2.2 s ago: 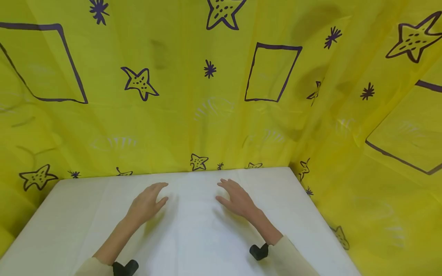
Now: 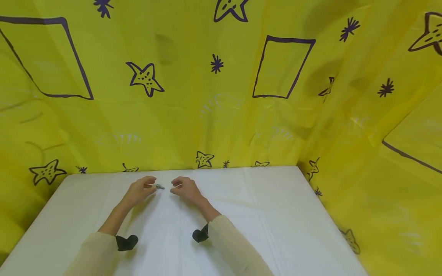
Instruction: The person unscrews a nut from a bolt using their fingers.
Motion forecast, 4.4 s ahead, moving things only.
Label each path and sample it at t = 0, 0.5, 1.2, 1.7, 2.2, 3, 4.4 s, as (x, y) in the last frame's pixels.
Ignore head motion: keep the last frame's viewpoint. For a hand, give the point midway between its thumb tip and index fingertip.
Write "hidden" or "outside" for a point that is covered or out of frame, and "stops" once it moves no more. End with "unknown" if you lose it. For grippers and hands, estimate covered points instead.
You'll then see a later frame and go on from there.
silver metal bolt: (160, 187) (160, 187) (160, 187) (159, 187) (159, 186) (161, 183) (180, 187)
small silver nut: (159, 186) (159, 186) (160, 186) (159, 187) (159, 186) (161, 183) (179, 187)
left hand: (158, 185) (157, 185) (159, 186) (159, 187) (160, 187) (162, 184) (181, 190)
right hand: (173, 188) (169, 189) (166, 189) (166, 188) (166, 187) (168, 185) (187, 188)

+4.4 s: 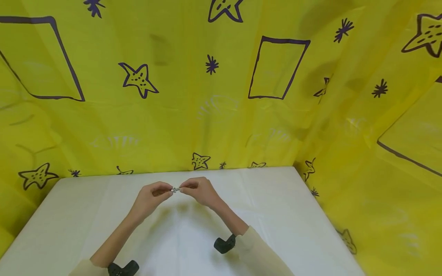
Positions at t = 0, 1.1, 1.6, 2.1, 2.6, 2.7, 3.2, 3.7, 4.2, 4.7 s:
silver metal bolt: (175, 189) (190, 188) (199, 186) (201, 187) stops
small silver nut: (174, 189) (189, 188) (198, 185) (203, 187) stops
left hand: (176, 192) (190, 191) (198, 189) (204, 190) stops
right hand: (182, 190) (196, 189) (205, 187) (205, 187) (206, 188) (207, 186) stops

